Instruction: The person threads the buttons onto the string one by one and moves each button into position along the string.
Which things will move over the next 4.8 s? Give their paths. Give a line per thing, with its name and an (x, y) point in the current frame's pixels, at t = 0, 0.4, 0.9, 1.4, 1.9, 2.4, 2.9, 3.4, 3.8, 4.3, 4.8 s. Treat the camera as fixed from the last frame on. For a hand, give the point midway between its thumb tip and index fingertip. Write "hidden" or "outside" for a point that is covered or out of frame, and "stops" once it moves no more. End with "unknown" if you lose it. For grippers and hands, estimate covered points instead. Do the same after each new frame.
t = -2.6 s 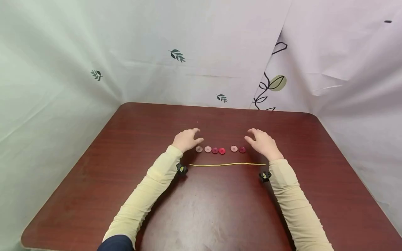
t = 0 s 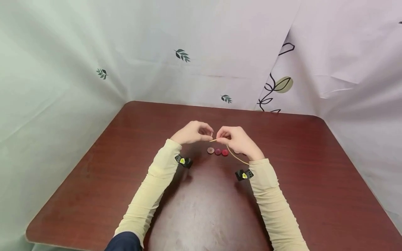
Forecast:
yellow string: (237, 165) (242, 161) (243, 161) (242, 160) (241, 159) (240, 159) (238, 159) (236, 159) (234, 158) (234, 155) (232, 145)
pale pink button: (212, 135) (216, 134) (215, 132) (216, 132) (217, 133) (219, 134) (223, 136) (223, 138) (226, 142) (232, 144) (238, 147)
left hand: (210, 139) (215, 136) (215, 134) (215, 133) (216, 134) (217, 136) (218, 137) (218, 137) (214, 137) (206, 141) (199, 142)

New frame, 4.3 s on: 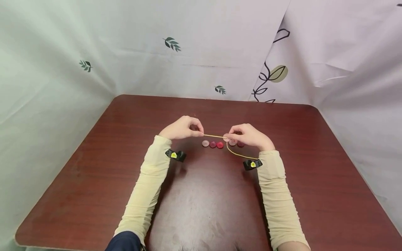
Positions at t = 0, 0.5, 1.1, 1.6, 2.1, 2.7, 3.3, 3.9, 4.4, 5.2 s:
yellow string: (229, 149) (226, 138) (222, 139) (220, 140) (220, 143) (221, 146) (220, 150) (222, 152) stops
pale pink button: (226, 138) (233, 141) (240, 141) (247, 142) (250, 145) (254, 151) stops
left hand: (200, 136) (192, 136) (186, 137) (183, 138) (183, 139) (184, 140) (190, 139) (200, 137) (204, 138) (205, 140)
right hand: (226, 140) (232, 141) (240, 142) (248, 144) (251, 148) (256, 153) (249, 140) (212, 130) (206, 138) (211, 140)

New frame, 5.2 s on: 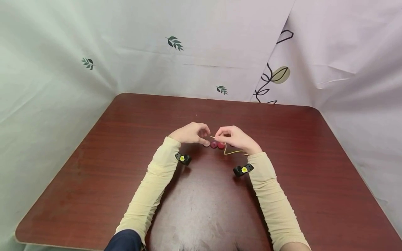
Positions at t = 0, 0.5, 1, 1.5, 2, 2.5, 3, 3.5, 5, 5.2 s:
pale pink button: (206, 144) (206, 143) (207, 143) (210, 140) (211, 132) (211, 128) (213, 129) (215, 131) (220, 132) (221, 132)
left hand: (206, 140) (206, 146) (205, 146) (208, 142) (210, 135) (209, 130) (211, 130) (213, 133) (214, 134) (212, 131)
right hand: (213, 140) (215, 140) (215, 139) (217, 138) (221, 135) (222, 134) (218, 136) (217, 136) (219, 135) (221, 135)

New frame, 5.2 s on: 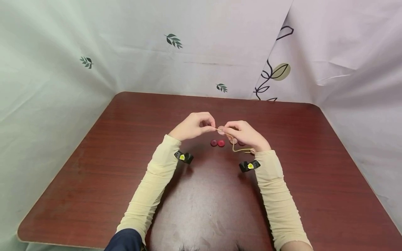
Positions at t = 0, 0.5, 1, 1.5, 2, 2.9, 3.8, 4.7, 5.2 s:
yellow string: (233, 149) (234, 138) (230, 133) (229, 132) (229, 130) (228, 133) (225, 137) (225, 145) (229, 145)
pale pink button: (221, 130) (227, 132) (233, 134) (238, 136) (243, 138) (253, 148) (249, 148) stops
left hand: (212, 130) (207, 125) (203, 122) (202, 120) (201, 118) (199, 117) (202, 119) (208, 126) (209, 127)
right hand: (221, 134) (226, 135) (234, 137) (239, 139) (245, 142) (256, 151) (260, 150) (211, 124) (215, 130)

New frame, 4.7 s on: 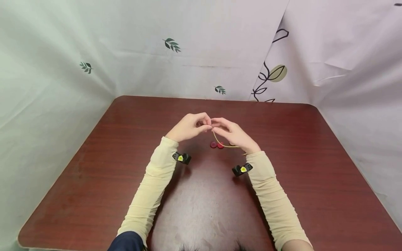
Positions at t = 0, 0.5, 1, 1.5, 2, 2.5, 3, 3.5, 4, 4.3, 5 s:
yellow string: (224, 146) (228, 146) (230, 147) (230, 149) (231, 150) (231, 150) (230, 151) (228, 147) (230, 146) (232, 147) (232, 148)
dark magenta button: (214, 145) (214, 145) (214, 145) (214, 145) (213, 145) (213, 141) (218, 135) (220, 134) (220, 132) (216, 129) (216, 128)
left hand: (207, 127) (208, 129) (210, 132) (212, 146) (211, 148) (212, 143) (216, 138) (218, 137) (217, 134) (215, 129) (214, 129)
right hand: (210, 126) (214, 131) (218, 131) (218, 135) (218, 137) (220, 137) (222, 132) (222, 129) (222, 128) (226, 129) (225, 133)

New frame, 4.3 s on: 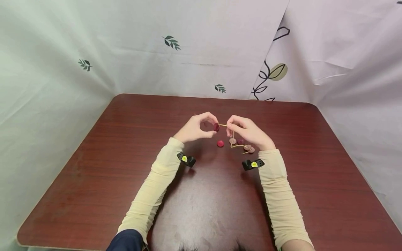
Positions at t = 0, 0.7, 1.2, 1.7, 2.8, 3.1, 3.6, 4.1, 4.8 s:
yellow string: (232, 146) (232, 147) (232, 147) (231, 148) (232, 148) (232, 149) (233, 148) (230, 147) (235, 133)
dark magenta button: (216, 128) (216, 127) (217, 128) (218, 129) (221, 129) (222, 129) (225, 131) (229, 133) (238, 136)
right hand: (225, 128) (225, 132) (223, 132) (222, 133) (220, 132) (221, 132) (226, 131) (229, 133) (239, 136)

